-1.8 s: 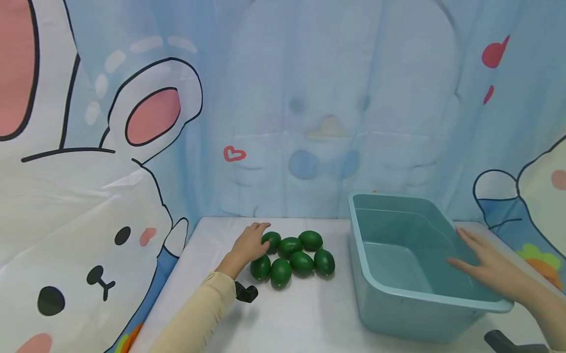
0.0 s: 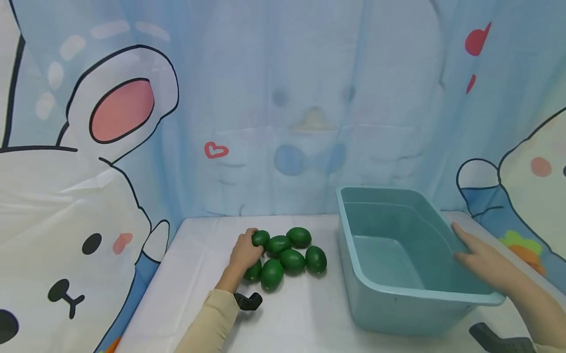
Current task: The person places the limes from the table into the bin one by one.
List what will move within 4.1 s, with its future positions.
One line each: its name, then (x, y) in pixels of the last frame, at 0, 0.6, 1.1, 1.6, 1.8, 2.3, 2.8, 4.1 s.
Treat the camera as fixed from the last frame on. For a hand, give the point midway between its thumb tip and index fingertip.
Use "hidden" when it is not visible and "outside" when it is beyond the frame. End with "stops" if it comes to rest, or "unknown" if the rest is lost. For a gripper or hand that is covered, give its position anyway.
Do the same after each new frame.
green lime: (260, 239) (259, 239) (259, 239) (259, 238) (258, 238) (257, 237) (257, 236) (255, 227)
left hand: (276, 236) (275, 235) (274, 235) (275, 234) (275, 234) (275, 233) (275, 231) (273, 223)

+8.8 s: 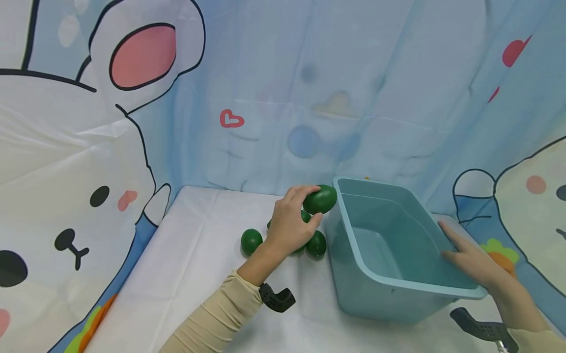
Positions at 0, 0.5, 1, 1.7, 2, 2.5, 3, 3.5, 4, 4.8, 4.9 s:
green lime: (319, 200) (325, 202) (329, 207) (338, 217) (339, 219) (347, 221) (354, 220) (363, 259) (363, 259) hidden hidden
left hand: (335, 200) (341, 203) (343, 208) (349, 220) (352, 222) (357, 226) (364, 228) (366, 233) (349, 215) (298, 184) (293, 183)

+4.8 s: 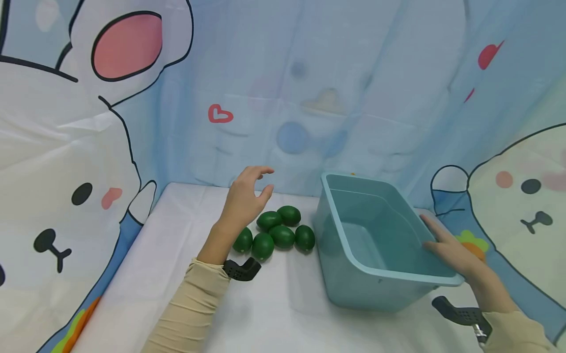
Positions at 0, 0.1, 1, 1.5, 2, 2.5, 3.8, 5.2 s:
green lime: (242, 239) (242, 239) (242, 239) (242, 239) (241, 239) (242, 238) (241, 237) (245, 222)
left hand: (290, 179) (285, 179) (281, 213) (276, 224) (271, 230) (264, 230) (264, 233) (267, 218)

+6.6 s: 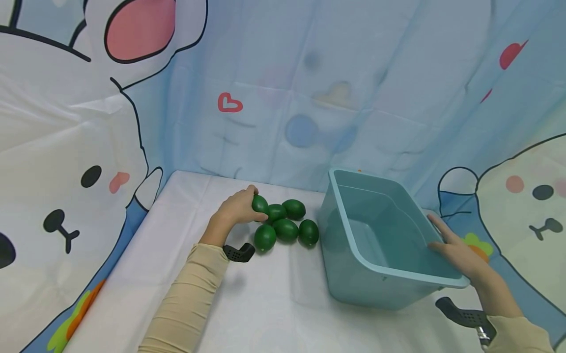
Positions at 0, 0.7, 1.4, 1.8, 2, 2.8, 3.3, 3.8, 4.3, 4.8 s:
green lime: (258, 206) (260, 205) (267, 200) (269, 196) (269, 195) (273, 191) (276, 191) (275, 190) (275, 184) (276, 181)
left hand: (279, 203) (282, 202) (288, 197) (290, 194) (292, 193) (296, 189) (295, 188) (295, 187) (295, 182) (295, 178)

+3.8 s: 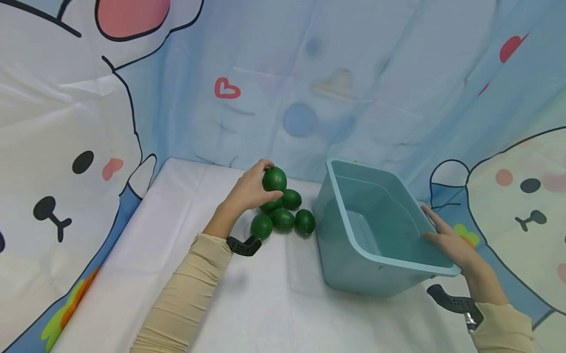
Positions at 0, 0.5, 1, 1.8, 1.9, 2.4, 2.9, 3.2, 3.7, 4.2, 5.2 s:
green lime: (274, 180) (274, 175) (275, 171) (282, 171) (282, 171) (283, 171) (285, 170) (286, 171) (289, 170) (292, 170) (302, 172)
left hand: (295, 178) (294, 173) (295, 169) (298, 170) (298, 170) (299, 170) (301, 170) (302, 169) (305, 169) (309, 169) (319, 173)

